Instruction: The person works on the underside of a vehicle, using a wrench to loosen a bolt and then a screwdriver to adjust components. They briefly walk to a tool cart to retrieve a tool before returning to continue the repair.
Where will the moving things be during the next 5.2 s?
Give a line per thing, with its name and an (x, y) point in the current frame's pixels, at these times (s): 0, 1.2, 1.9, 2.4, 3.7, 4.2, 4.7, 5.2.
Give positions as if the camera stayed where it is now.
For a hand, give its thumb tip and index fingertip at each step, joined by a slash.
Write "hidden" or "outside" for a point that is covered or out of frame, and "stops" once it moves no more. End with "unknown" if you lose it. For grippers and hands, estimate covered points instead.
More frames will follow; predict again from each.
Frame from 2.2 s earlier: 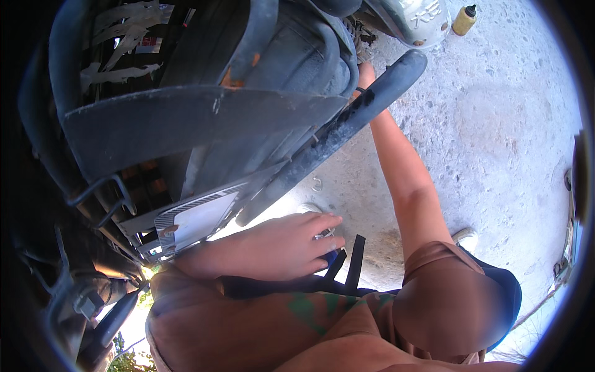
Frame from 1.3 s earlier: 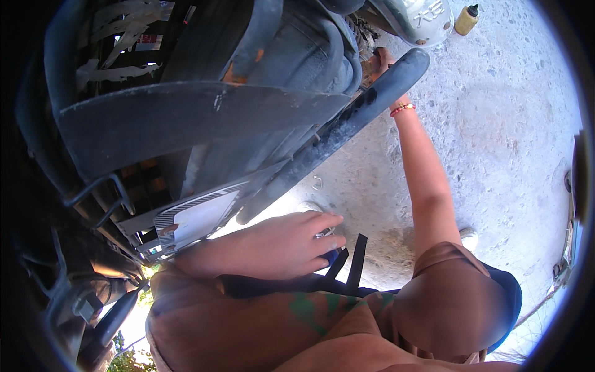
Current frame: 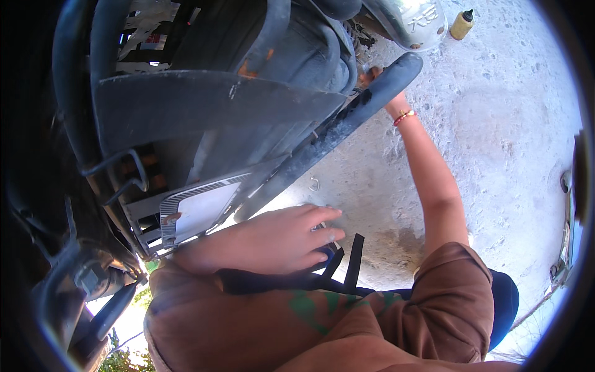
left hand: (322, 256)/(337, 232) (322, 256)/(338, 232) (321, 257)/(336, 233) (321, 258)/(337, 236) (362, 255)/(379, 232) (347, 326)/(346, 312) unknown
right hand: (363, 78)/(370, 74) (375, 23)/(365, 20) (365, 29)/(356, 29) (363, 29)/(359, 29) (452, 130)/(452, 123) (488, 321)/(480, 315) unknown

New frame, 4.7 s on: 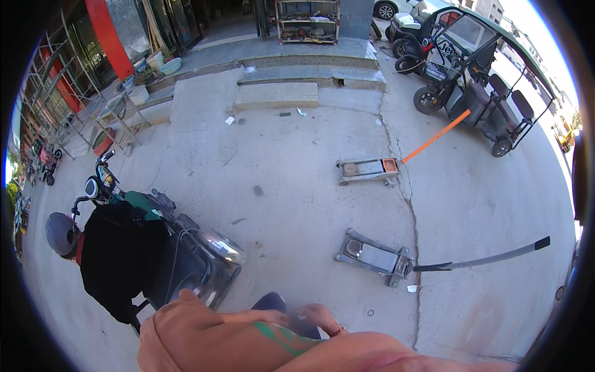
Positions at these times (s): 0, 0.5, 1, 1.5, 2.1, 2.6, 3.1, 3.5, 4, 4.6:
left hand: (287, 324)/(287, 322) (304, 202)/(303, 203) (289, 104)/(292, 112) (287, 55)/(289, 61) (301, 19)/(302, 22) (303, 4)/(304, 6) outside outside outside outside
right hand: (302, 308)/(301, 312) (294, 198)/(295, 197) (279, 125)/(277, 125) (286, 62)/(286, 63) (292, 32)/(292, 32) (296, 15)/(295, 14) (305, 2)/(304, 2) (327, 1)/outside (333, 2)/(331, 2) (328, 4)/(327, 5)

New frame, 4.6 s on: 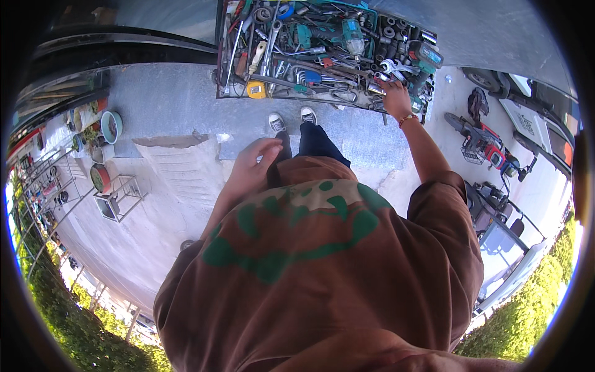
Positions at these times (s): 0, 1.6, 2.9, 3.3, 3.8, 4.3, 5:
left hand: (276, 149)/(279, 143) (79, 107)/(85, 104) unknown
right hand: (385, 96)/(382, 87) (83, 93)/(84, 90) unknown

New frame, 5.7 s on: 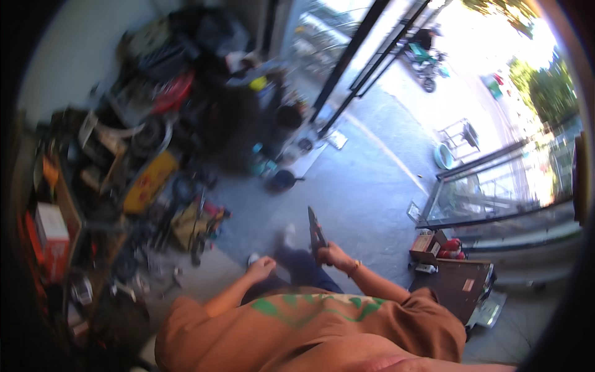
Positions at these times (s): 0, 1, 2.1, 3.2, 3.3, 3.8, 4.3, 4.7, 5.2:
black and red handled pliers: (317, 234) (446, 174) (448, 83) (410, 38) (407, 38) (399, 27) (392, 18) stops
left hand: (275, 262)/(275, 263) (396, 156)/(390, 157) (422, 68)/(419, 69) (384, 29)/(383, 31) (384, 29)/(383, 30) (362, 22)/(361, 23) (356, 17)/(355, 19) (382, 7)/(381, 8) (380, 6)/(380, 8)
right hand: (319, 253)/(312, 252) (445, 179)/(439, 174) (447, 85)/(443, 84) (410, 39)/(407, 39) (407, 38)/(405, 38) (399, 27)/(398, 27) (392, 18)/(390, 18) stops

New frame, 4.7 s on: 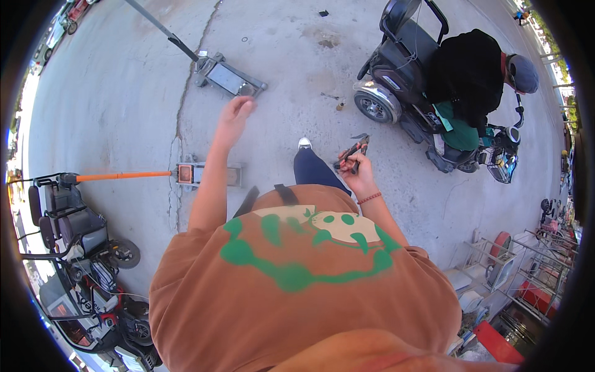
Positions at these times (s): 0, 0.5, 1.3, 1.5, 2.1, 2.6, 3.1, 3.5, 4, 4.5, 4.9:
black and red handled pliers: (355, 152) (344, 59) (348, 28) (337, 31) (327, 56) (341, 80) (351, 92) (349, 98) (351, 94) (354, 91) (354, 88)
left hand: (247, 106)/(250, 104) (247, 31)/(249, 36) outside (358, 1)/(357, 5) (345, 36)/(345, 38) (355, 63)/(357, 66) (351, 85)/(353, 87) (346, 95)/(349, 98) (351, 91)/(351, 95) (357, 89)/(356, 92) (358, 89)/(356, 90)
right hand: (349, 157)/(344, 151) (343, 58)/(335, 58) (342, 25)/(340, 25) (333, 26)/(331, 24) (320, 49)/(320, 49) (337, 76)/(336, 77) (348, 89)/(353, 96) (345, 88)/(351, 95) (347, 88)/(354, 92) (353, 83)/(358, 89) (355, 79)/(359, 85)

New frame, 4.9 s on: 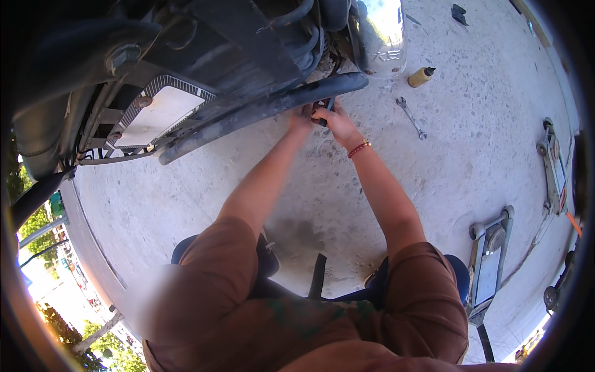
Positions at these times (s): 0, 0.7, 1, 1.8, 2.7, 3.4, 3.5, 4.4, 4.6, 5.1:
black and red handled pliers: (324, 103) (320, 103) (324, 102) (355, 93) (333, 88) (336, 87) (335, 87) (335, 90) (336, 91) (354, 74)
left hand: (311, 101)/(314, 102) (303, 106)/(305, 102) (313, 104)/(312, 98) (349, 110)/(346, 94) (322, 99)/(323, 99) (326, 94)/(328, 102) (327, 94)/(329, 100) (285, 257)/(303, 245) (283, 284)/(305, 273) (283, 294)/(308, 283)
right hand: (316, 115)/(317, 98) (312, 109)/(311, 99) (315, 107)/(313, 100) (367, 109)/(350, 94) (329, 100)/(327, 100) (336, 88)/(331, 85) (336, 84)/(331, 81) (324, 82)/(330, 72) (321, 88)/(335, 73) (344, 93)/(362, 77)

